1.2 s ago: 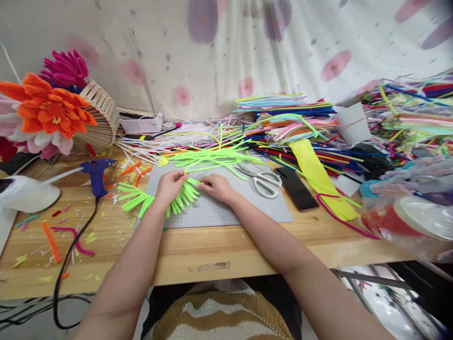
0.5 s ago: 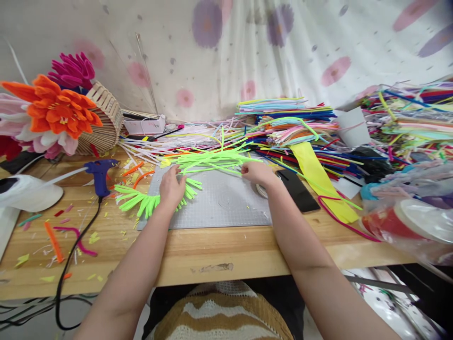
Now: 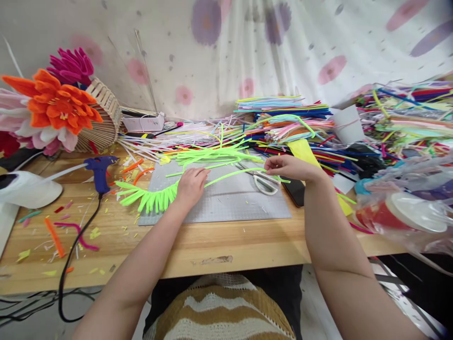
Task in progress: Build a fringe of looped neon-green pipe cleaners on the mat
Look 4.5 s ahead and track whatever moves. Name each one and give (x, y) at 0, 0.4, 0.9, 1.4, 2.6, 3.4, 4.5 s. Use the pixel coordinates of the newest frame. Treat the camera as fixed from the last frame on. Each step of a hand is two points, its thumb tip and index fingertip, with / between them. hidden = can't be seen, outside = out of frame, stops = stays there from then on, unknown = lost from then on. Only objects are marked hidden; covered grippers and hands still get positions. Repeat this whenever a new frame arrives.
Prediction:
looped neon-green pipe cleaner fringe: (154, 199) (154, 199) (154, 199) (154, 199) (152, 194) (169, 196) (179, 196)
single neon-green pipe cleaner: (244, 171) (240, 170) (242, 174) (241, 177) (241, 181) (239, 192) (242, 193)
left hand: (206, 177)/(211, 171) (208, 182)/(211, 182) (195, 174)/(198, 170) (200, 179)/(202, 179) (183, 174)/(181, 173) (203, 183)/(201, 186) (200, 177)/(197, 174)
right hand: (266, 175)/(268, 174) (253, 172)/(249, 160) (214, 175)/(211, 174) (211, 177)/(207, 176) (209, 176)/(207, 174) (203, 178)/(201, 178) (204, 179)/(205, 182)

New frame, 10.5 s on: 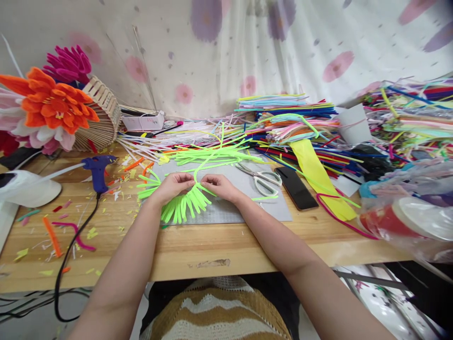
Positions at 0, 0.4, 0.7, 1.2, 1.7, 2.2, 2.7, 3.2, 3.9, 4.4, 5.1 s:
single neon-green pipe cleaner: (242, 198) (242, 199) (242, 199) (243, 200) (237, 192) (231, 188) (231, 188) (231, 186) (207, 204) (188, 161) (183, 172)
left hand: (198, 183)/(195, 182) (200, 183)/(197, 184) (199, 182)/(197, 186) (199, 180)/(197, 183) (196, 178)/(194, 180) (191, 172)/(189, 176) (194, 173)/(191, 177) (201, 176)/(201, 177) (192, 174)/(192, 171) (198, 178)/(198, 175) (196, 175)/(195, 174)
right hand: (201, 184)/(202, 188) (198, 186)/(201, 189) (200, 186)/(202, 188) (199, 183)/(201, 185) (204, 180)/(202, 183) (210, 175)/(207, 179) (210, 175)/(208, 178) (211, 176)/(213, 178) (211, 181)/(208, 174) (210, 178)/(214, 178) (207, 180)/(207, 181)

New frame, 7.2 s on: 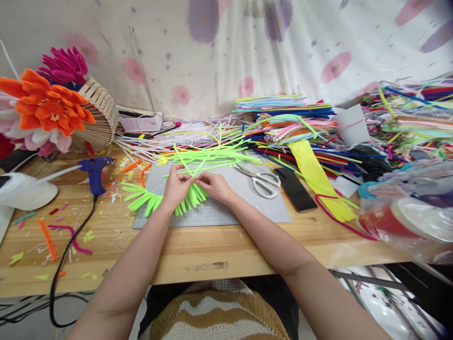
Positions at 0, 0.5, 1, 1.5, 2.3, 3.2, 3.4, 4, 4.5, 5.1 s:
single neon-green pipe cleaner: (184, 165) (186, 162) (182, 166) (189, 152) (196, 174) (193, 169) (192, 170) (202, 183) (195, 141) (196, 158)
left hand: (195, 178)/(185, 166) (199, 177)/(194, 166) (198, 178)/(193, 175) (177, 174)/(176, 171) (188, 175)/(182, 173) (193, 183)/(184, 170) (193, 179)/(181, 170) (194, 182)/(185, 170) (194, 183)/(189, 172) (196, 181)/(192, 180)
right hand: (196, 181)/(197, 184) (201, 180)/(199, 181) (198, 179)/(198, 178) (185, 170)/(180, 165) (206, 178)/(209, 182) (195, 178)/(195, 182) (197, 178)/(197, 181) (194, 175)/(191, 175) (180, 170)/(188, 173) (197, 173)/(195, 175)

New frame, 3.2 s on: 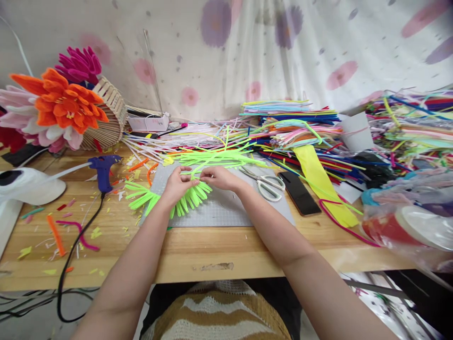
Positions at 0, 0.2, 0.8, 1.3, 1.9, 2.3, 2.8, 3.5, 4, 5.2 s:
single neon-green pipe cleaner: (200, 170) (200, 171) (209, 183) (204, 142) (204, 159) (204, 153) (203, 162) (197, 164) (198, 167) (210, 170)
left hand: (201, 183)/(192, 170) (201, 179)/(188, 170) (202, 183)/(192, 171) (201, 183)/(196, 173) (203, 182)/(198, 181) (203, 181)/(199, 181) (199, 178)/(197, 172) (193, 172)/(188, 171) (189, 171)/(184, 171) (198, 175)/(195, 173)
right hand: (202, 179)/(202, 182) (205, 179)/(203, 182) (201, 176)/(198, 175) (189, 170)/(196, 173) (204, 174)/(202, 175) (202, 171)/(201, 173) (199, 175)/(201, 176) (198, 180)/(200, 182) (196, 190)/(194, 182) (205, 178)/(207, 186)

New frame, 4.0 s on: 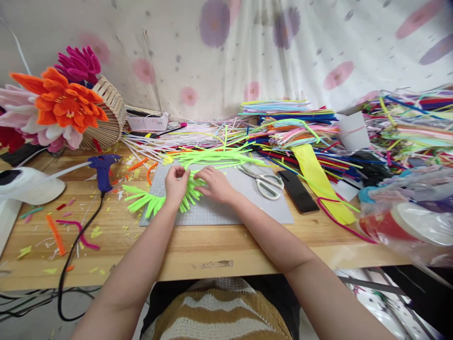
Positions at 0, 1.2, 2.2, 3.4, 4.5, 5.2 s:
looped neon-green pipe cleaner fringe: (163, 202) (173, 202) (167, 198) (176, 201) (172, 202) (171, 202)
single neon-green pipe cleaner: (198, 166) (210, 169) (210, 166) (224, 173) (222, 192) (221, 176)
left hand: (189, 170)/(184, 170) (198, 174)/(195, 172) (199, 174)/(197, 172) (199, 171)/(195, 173) (203, 183)/(202, 184) (198, 177)/(195, 180)
right hand: (196, 189)/(194, 181) (205, 177)/(207, 184) (199, 176)/(200, 180) (200, 180)/(199, 179) (209, 164)/(211, 168) (215, 186)/(211, 188)

